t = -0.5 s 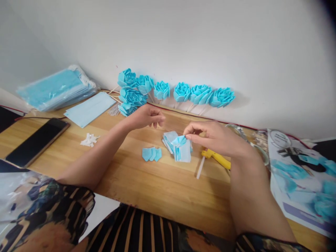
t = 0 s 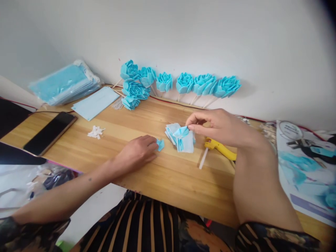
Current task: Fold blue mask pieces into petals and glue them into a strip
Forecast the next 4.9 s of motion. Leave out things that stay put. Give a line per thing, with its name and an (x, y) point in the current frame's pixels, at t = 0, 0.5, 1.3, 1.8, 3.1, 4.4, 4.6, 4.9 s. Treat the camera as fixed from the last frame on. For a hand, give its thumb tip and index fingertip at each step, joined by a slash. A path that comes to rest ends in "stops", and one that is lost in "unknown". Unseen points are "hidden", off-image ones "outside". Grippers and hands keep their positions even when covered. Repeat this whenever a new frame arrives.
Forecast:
strip of blue mask petals: (160, 145) (156, 130) (158, 139) (156, 142) (156, 132) (156, 129) (156, 127) (156, 125)
single folded blue mask petal: (182, 132) (181, 134) (172, 141) (169, 144) (166, 132) (165, 129) (166, 126) (165, 124)
left hand: (156, 153)/(155, 155) (158, 126)/(154, 127) (163, 134)/(165, 136) (164, 135)/(166, 139) (163, 129)/(167, 118) (164, 130)/(160, 129) (163, 127)/(159, 127) (163, 126)/(158, 125)
right hand: (189, 127)/(188, 131) (189, 129)/(188, 133) (177, 135)/(177, 140) (174, 137)/(174, 142) (171, 123)/(164, 121) (165, 126)/(160, 116) (169, 123)/(162, 113) (174, 121)/(167, 108)

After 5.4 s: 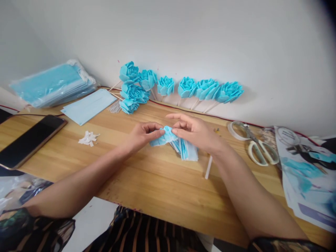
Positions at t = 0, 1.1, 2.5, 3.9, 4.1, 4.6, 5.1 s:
strip of blue mask petals: (162, 137) (168, 140) (174, 145) (176, 148) (175, 149) (174, 148) (184, 140)
single folded blue mask petal: (170, 134) (178, 138) (185, 143) (186, 151) (185, 152) (181, 154) (194, 148)
left hand: (169, 134)/(164, 134) (172, 134)/(165, 138) (184, 141)/(174, 145) (182, 145)/(182, 136) (181, 147)/(183, 139) (180, 145)/(184, 137) (175, 129)/(181, 126)
right hand: (172, 130)/(164, 118) (191, 139)/(185, 129) (179, 151)/(182, 156) (192, 141)/(183, 137) (186, 148)/(183, 136) (183, 151)/(179, 137) (191, 143)/(189, 129)

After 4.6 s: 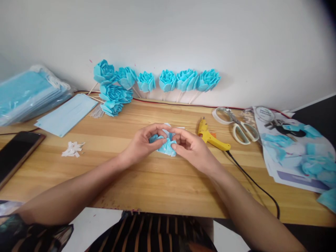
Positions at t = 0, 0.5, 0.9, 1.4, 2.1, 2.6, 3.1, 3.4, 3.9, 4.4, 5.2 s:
strip of blue mask petals: (163, 143) (170, 135) (171, 131) (168, 132) (166, 130) (166, 129) (167, 131) (164, 128) (161, 126) stops
single folded blue mask petal: (170, 148) (180, 140) (179, 137) (176, 139) (175, 137) (176, 135) (178, 136) (174, 133) stops
left hand: (168, 140)/(170, 131) (159, 125)/(166, 120) (175, 145)/(172, 140) (170, 140)/(163, 144) (169, 137)/(161, 143) (170, 137)/(159, 143) (175, 145)/(169, 144) (169, 138)/(161, 142) (168, 135)/(157, 141) (168, 137)/(158, 141) (167, 136)/(158, 144)
right hand: (171, 145)/(166, 132) (177, 136)/(175, 122) (177, 136)/(176, 122) (177, 134)/(172, 125) (179, 137)/(173, 123) (173, 144)/(171, 122) (173, 144)/(170, 124) (175, 143)/(172, 123) (175, 142)/(175, 122) (182, 144)/(182, 121) (215, 145)/(205, 128)

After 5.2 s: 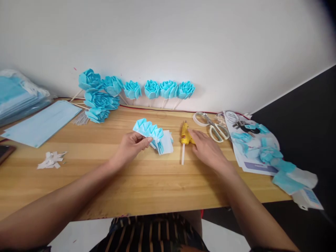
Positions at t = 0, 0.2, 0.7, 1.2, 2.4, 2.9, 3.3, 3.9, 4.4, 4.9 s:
strip of blue mask petals: (148, 130) (149, 130) (153, 134) (153, 135) (153, 137) (152, 135) (152, 135) (149, 129) (152, 133) (154, 134)
single folded blue mask petal: (158, 134) (159, 135) (161, 139) (161, 140) (161, 143) (160, 140) (161, 139) (157, 132) (160, 137) (162, 137)
yellow hot glue gun: (186, 136) (192, 136) (177, 144) (180, 146) (195, 158) (201, 145) stops
left hand: (153, 139)/(146, 147) (154, 140)/(147, 146) (154, 145)/(148, 151) (154, 146)/(147, 152) (157, 147)/(149, 152) (156, 144)/(148, 151) (156, 143)/(146, 151) (154, 136)/(145, 147) (156, 142)/(148, 149) (157, 144)/(152, 150)
right hand: (196, 144)/(187, 130) (194, 141)/(190, 126) (190, 152)/(183, 134) (187, 154)/(180, 136) (190, 167)/(189, 137) (207, 150)/(203, 131) (189, 148)/(184, 125) (168, 133)/(165, 113) (163, 143)/(161, 120) (162, 143)/(160, 121)

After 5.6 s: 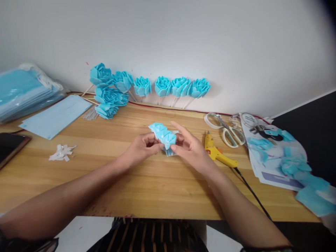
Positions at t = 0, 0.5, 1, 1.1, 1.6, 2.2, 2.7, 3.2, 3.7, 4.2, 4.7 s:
strip of blue mask petals: (162, 134) (162, 133) (163, 135) (163, 135) (162, 134) (166, 134) (168, 136) (187, 121) (176, 131) (174, 139) (161, 123)
single folded blue mask petal: (171, 139) (170, 139) (172, 141) (171, 141) (170, 140) (171, 143) (170, 146) (187, 130) (180, 140) (182, 144) (170, 124)
left hand: (166, 147)/(162, 146) (166, 146)/(163, 146) (168, 149)/(163, 148) (167, 149)/(162, 149) (166, 146)/(160, 148) (165, 148)/(159, 152) (156, 132)/(160, 135) (161, 134)/(160, 139) (160, 127)/(157, 113) (173, 131)/(170, 130) (155, 118)/(152, 120)
right hand: (170, 146)/(169, 122) (170, 146)/(168, 123) (169, 148)/(168, 125) (169, 148)/(167, 125) (177, 136)/(174, 120) (175, 141)/(176, 117) (175, 141)/(175, 119) (193, 127)/(196, 107) (186, 135)/(184, 114) (189, 134)/(184, 109) (175, 146)/(168, 125)

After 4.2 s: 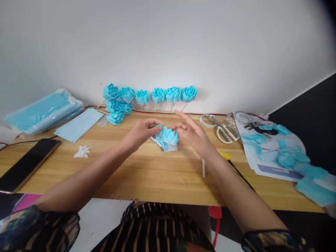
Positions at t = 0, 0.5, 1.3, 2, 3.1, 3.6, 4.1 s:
strip of blue mask petals: (167, 134) (156, 123) (134, 127) stops
single folded blue mask petal: (173, 138) (163, 123) hidden hidden hidden hidden hidden
left hand: (166, 127)/(164, 128) (151, 119)/(149, 121) (147, 147)/(149, 138) (148, 159)/(151, 149) (148, 153)/(150, 151) (150, 150)/(147, 154) (148, 149)/(148, 149)
right hand: (177, 128)/(174, 111) (165, 137)/(162, 124) (187, 159)/(180, 147) (182, 163)/(172, 156) (177, 183)/(168, 178) stops

